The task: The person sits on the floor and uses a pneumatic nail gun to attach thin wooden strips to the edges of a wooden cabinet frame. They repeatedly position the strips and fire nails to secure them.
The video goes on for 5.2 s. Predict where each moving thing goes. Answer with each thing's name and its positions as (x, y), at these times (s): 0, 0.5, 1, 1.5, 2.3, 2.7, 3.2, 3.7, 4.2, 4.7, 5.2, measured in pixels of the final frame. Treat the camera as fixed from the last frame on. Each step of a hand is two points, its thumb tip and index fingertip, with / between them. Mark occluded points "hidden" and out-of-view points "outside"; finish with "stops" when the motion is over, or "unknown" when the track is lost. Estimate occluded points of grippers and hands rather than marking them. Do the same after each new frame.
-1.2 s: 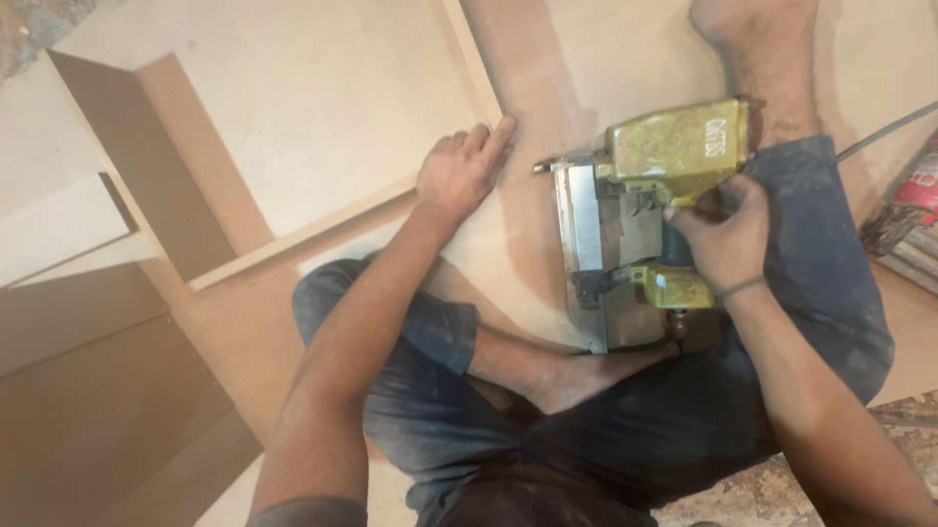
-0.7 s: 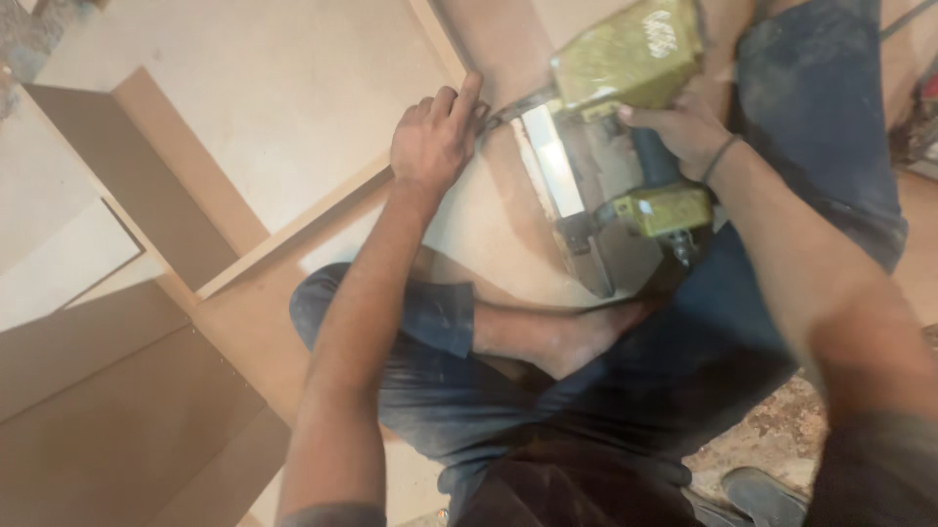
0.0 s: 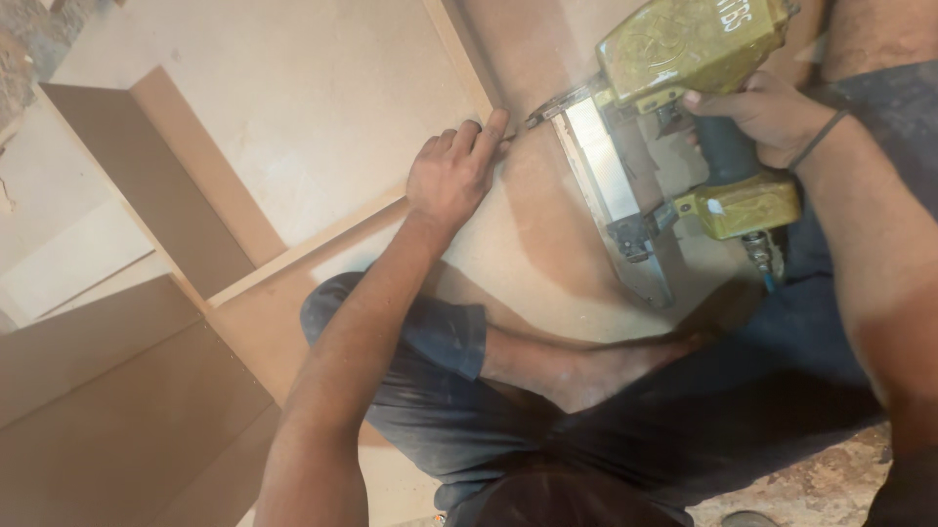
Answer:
yellow-green pneumatic nail gun: (677, 120) (671, 116) (661, 118) (659, 116) (652, 126) (655, 126) (655, 121) (666, 113) (692, 119) (682, 120) (677, 121)
left hand: (502, 146)/(501, 110) (502, 144)/(503, 105) (503, 143)/(502, 103) (504, 141)/(502, 100) (501, 144)/(501, 104) (492, 149)/(502, 104) (500, 142)/(498, 102) (501, 138)/(476, 116) (496, 138)/(476, 120) (499, 141)/(479, 123) (497, 146)/(477, 130)
right hand: (688, 102)/(677, 99) (680, 102)/(665, 96) (664, 107)/(642, 105) (663, 108)/(645, 110) (660, 117)/(641, 114) (659, 124)/(641, 115) (667, 111)/(648, 109) (675, 117)/(660, 105) (710, 135)/(679, 119) (702, 136)/(666, 133) (694, 137)/(661, 131)

